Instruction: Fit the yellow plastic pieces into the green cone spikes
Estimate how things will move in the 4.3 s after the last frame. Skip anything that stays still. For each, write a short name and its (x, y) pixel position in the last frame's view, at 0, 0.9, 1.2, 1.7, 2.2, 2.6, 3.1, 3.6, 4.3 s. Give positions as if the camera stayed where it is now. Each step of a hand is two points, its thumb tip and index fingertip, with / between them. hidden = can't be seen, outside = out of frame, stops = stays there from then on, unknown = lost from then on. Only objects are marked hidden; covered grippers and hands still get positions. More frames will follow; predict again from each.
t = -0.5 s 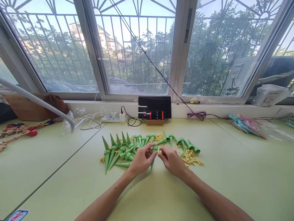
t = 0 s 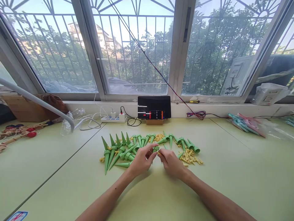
left hand: (157, 152)/(159, 145) (157, 151)/(157, 145) (156, 150)/(156, 145) (157, 153)/(159, 146) (156, 153)/(160, 144) (156, 152)/(160, 143) (159, 158)/(160, 144) stops
right hand: (160, 154)/(161, 160) (159, 156)/(160, 159) (159, 155)/(159, 157) (160, 152)/(162, 160) (160, 150)/(162, 158) (160, 150)/(162, 157) (159, 152)/(160, 159) (158, 152)/(160, 160) (157, 153)/(157, 156)

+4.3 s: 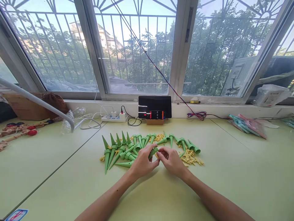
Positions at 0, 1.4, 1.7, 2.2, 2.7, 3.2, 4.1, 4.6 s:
right hand: (157, 153)/(157, 156) (158, 153)/(157, 157) (158, 153)/(158, 157) (158, 154)/(158, 157) (158, 154)/(159, 158) (158, 153)/(158, 158) (157, 152)/(160, 150) (158, 153)/(158, 154)

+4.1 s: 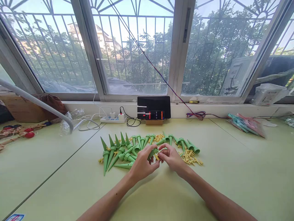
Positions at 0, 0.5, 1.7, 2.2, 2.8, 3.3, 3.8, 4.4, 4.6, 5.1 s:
right hand: (156, 153)/(159, 151) (157, 154)/(158, 155) (156, 159)/(157, 161) stops

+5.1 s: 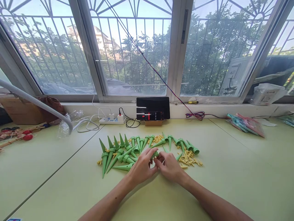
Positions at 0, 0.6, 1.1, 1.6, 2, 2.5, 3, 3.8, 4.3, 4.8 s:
small yellow plastic piece: hidden hidden hidden hidden (155, 159) (155, 159) (156, 158) (158, 155) (158, 153) (158, 152)
left hand: (154, 164)/(160, 151) (154, 163)/(160, 151) (154, 163)/(160, 151) (154, 162)/(159, 150) (155, 162)/(159, 148) (156, 162)/(158, 148) (158, 155)/(157, 143) (156, 149)/(154, 148) (155, 149)/(154, 149) (155, 152)/(156, 149)
right hand: (155, 159)/(157, 164) (155, 159)/(156, 164) (155, 158)/(155, 165) (154, 156)/(153, 166) (154, 155)/(154, 166) (153, 156)/(154, 167) (156, 150)/(157, 162) stops

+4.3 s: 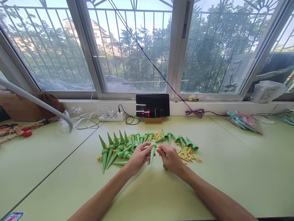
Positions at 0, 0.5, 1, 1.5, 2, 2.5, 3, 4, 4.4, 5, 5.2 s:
green cone spike: (153, 152) (154, 152) (153, 153) (153, 149) (153, 145) (155, 145) (156, 144) stops
left hand: (154, 145)/(153, 146) (154, 149)/(155, 145) (155, 146)/(154, 145) (155, 145)/(153, 141) (155, 143)/(153, 144) (155, 145)/(155, 148) (156, 146)/(158, 143) stops
right hand: (158, 149)/(159, 156) (157, 148)/(160, 158) (157, 150)/(161, 158) (157, 149)/(160, 156) (157, 149)/(161, 156) (157, 149)/(161, 158) (158, 145)/(161, 153) (158, 146)/(161, 155) (158, 146)/(161, 155) (158, 147)/(160, 154) (160, 145)/(164, 152)

